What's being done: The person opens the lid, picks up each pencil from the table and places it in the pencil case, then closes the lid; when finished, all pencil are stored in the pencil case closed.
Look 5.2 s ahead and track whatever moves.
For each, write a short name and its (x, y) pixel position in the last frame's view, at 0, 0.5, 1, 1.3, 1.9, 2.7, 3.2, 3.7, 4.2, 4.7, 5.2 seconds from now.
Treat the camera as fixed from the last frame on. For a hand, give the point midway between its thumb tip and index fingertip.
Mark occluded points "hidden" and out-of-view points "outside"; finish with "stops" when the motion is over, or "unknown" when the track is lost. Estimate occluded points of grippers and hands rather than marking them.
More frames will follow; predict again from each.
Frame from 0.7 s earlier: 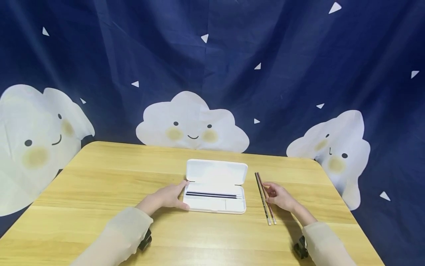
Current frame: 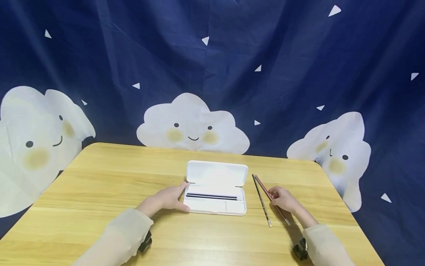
red pencil: (272, 199) (274, 196) (271, 188) (268, 184) (256, 183) (231, 183) (222, 186) (216, 190) (214, 192) stops
right hand: (270, 199) (271, 195) (270, 187) (267, 184) (255, 186) (231, 186) (223, 190) (218, 193) stops

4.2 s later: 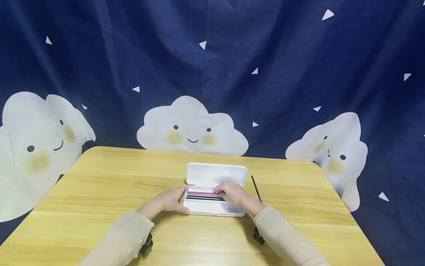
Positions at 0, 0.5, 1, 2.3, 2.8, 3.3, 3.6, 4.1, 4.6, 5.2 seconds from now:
right hand: (215, 195) (215, 196) (216, 197) (230, 195) (238, 196) (244, 197) (249, 196) (254, 196) (256, 194) (262, 196)

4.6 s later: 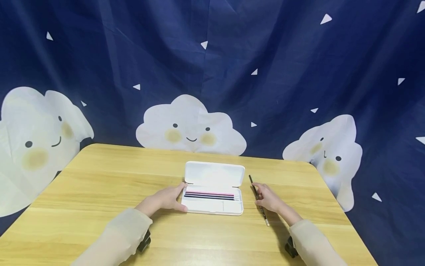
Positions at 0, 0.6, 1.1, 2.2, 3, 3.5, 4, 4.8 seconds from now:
black pencil: (258, 200) (262, 200) (263, 191) (249, 178) (224, 187) (215, 188) (213, 190) (212, 191)
right hand: (254, 194) (259, 195) (260, 186) (246, 179) (226, 189) (218, 189) stops

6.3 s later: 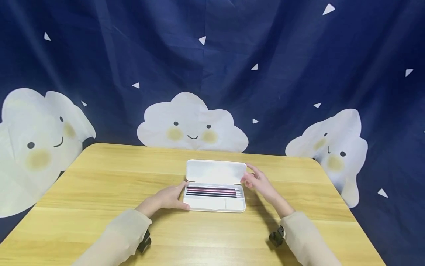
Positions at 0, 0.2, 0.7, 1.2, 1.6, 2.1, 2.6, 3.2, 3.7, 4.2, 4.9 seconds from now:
white pencil case: (215, 186) (215, 187) (215, 189) (214, 192) (214, 197) (214, 198) (214, 196) (214, 196) (214, 196) (214, 195) hidden
left hand: (188, 196) (188, 196) (184, 188) (183, 169) (186, 179) (186, 188) (187, 193) stops
right hand: (244, 169) (244, 169) (245, 171) (246, 178) (244, 185) (243, 192) (240, 194) (238, 196) stops

